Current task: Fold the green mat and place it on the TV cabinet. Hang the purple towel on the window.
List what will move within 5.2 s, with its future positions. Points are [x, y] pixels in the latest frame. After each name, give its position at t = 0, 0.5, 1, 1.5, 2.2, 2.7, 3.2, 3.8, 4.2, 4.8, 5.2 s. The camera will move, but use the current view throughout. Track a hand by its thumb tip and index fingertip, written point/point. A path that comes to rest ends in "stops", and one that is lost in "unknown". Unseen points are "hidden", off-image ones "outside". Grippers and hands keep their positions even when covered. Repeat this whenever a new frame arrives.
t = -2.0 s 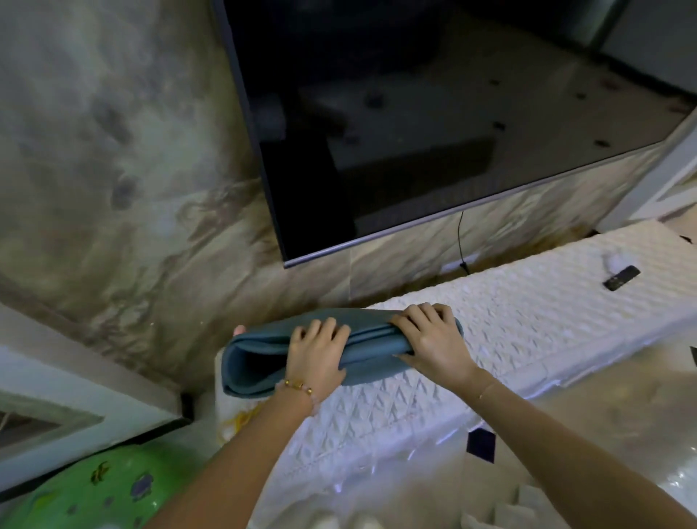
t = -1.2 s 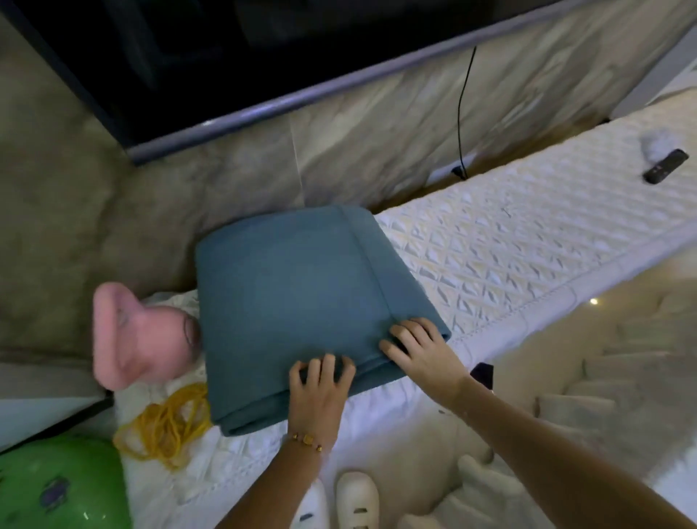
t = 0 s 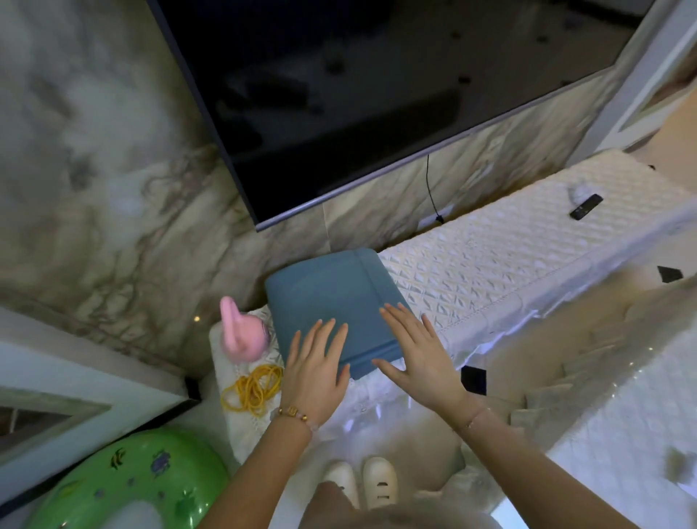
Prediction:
left hand: [344, 371]/[342, 329] [331, 356]/[326, 319] [282, 450]/[291, 430] outside unknown
right hand: [373, 354]/[381, 309] [365, 362]/[383, 321] [310, 494]/[320, 464] outside unknown

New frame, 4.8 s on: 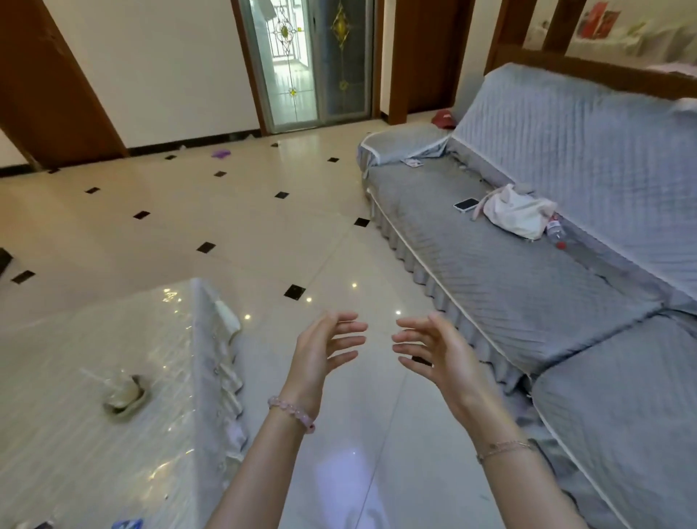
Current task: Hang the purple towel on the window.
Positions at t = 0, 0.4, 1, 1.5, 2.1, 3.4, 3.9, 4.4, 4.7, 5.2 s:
left hand: [338, 314]/[358, 318] [321, 227]/[334, 229] [313, 166]/[320, 170] [278, 124]/[287, 126] [267, 99]/[273, 101] [228, 79]/[233, 81] [221, 71]/[225, 71] [204, 66]/[208, 68] [198, 65]/[203, 66] [192, 73]/[195, 73]
right hand: [427, 311]/[395, 323] [379, 220]/[361, 232] [347, 158]/[336, 168] [309, 122]/[301, 130] [292, 96]/[286, 101] [245, 76]/[241, 80] [237, 69]/[234, 72] [220, 65]/[217, 67] [216, 65]/[213, 68] [205, 75]/[204, 76]

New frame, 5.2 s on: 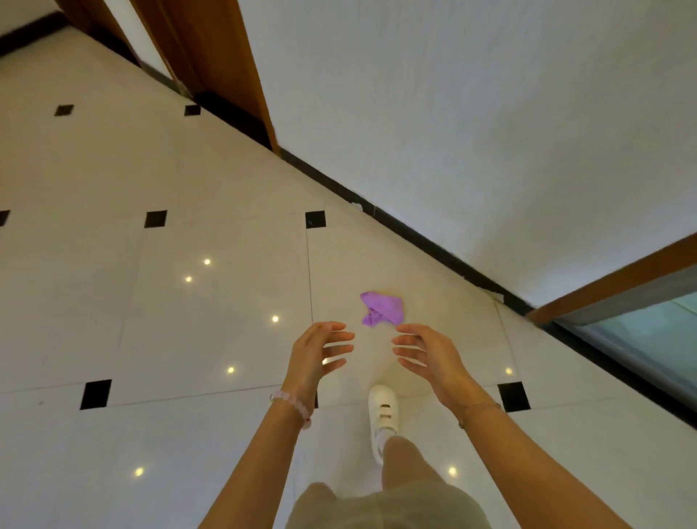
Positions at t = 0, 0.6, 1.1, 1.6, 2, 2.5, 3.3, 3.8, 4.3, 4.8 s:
purple towel: [382, 309] [382, 309] [378, 307] [376, 283] [336, 204] [269, 270] outside hidden hidden hidden
left hand: [330, 325]/[347, 328] [350, 292]/[358, 294] [341, 321]/[348, 323] [321, 301]/[331, 303] [293, 271]/[308, 269] [191, 331]/[215, 309] unknown
right hand: [409, 327]/[395, 329] [393, 292]/[391, 292] [384, 311]/[388, 303] [382, 276]/[377, 273] [352, 194]/[346, 190] [249, 219]/[238, 216] unknown

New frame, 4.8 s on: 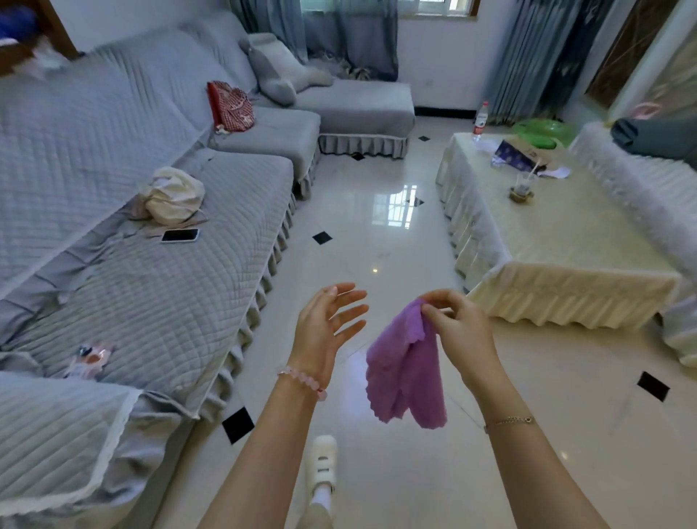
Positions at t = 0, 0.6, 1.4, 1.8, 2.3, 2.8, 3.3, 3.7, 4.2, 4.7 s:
purple towel: [406, 365] [338, 201] [339, 120] [333, 90] [351, 78] [376, 44] [398, 43] [421, 38] [448, 32] [470, 28]
left hand: [335, 289]/[356, 288] [288, 173]/[302, 173] [305, 94]/[314, 93] [314, 69]/[321, 69] [331, 58]/[336, 59] [359, 33]/[364, 33] [389, 26]/[394, 27] [413, 26]/[416, 26] [441, 22]/[444, 22] [460, 18]/[463, 18]
right hand: [423, 305]/[416, 301] [354, 174]/[346, 167] [346, 109]/[342, 104] [345, 79]/[341, 75] [358, 68]/[355, 63] [384, 43]/[381, 37] [409, 35]/[407, 31] [430, 34]/[428, 29] [455, 29]/[454, 25] [476, 23]/[475, 20]

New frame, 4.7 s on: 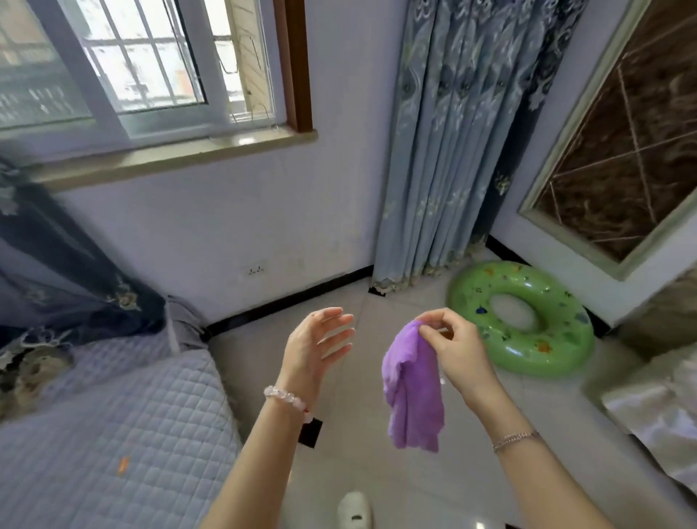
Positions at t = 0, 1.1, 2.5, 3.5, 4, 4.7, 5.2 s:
purple towel: [413, 385] [315, 130] [240, 8] outside outside outside outside
left hand: [329, 314]/[345, 312] [274, 126]/[285, 126] outside outside outside outside outside
right hand: [421, 327]/[414, 324] [305, 110]/[301, 108] outside outside outside outside outside

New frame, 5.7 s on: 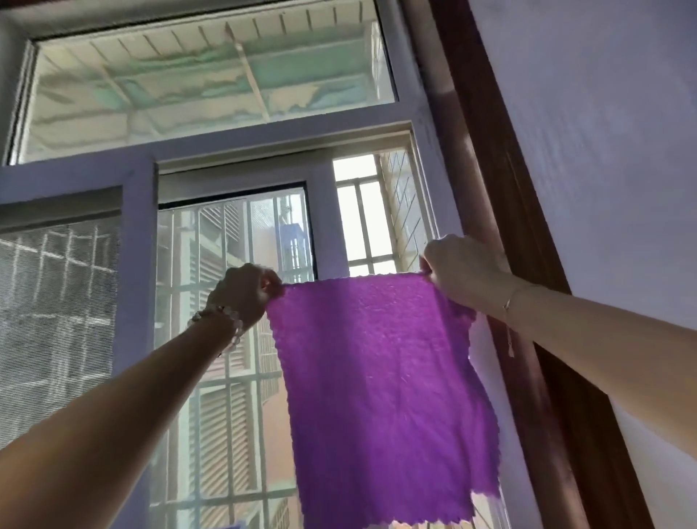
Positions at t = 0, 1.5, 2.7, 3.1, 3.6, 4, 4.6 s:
purple towel: [383, 398] [395, 434] [388, 404] [390, 408] [383, 408] [390, 403] [393, 402]
left hand: [284, 288]/[284, 285] [335, 332]/[337, 332] [329, 341]/[334, 339] [336, 335]/[335, 341] [308, 354]/[322, 340] [312, 345]/[326, 346] [339, 333]/[343, 330]
right hand: [432, 262]/[427, 269] [402, 337]/[399, 336] [415, 326]/[410, 326] [402, 331]/[410, 328] unknown

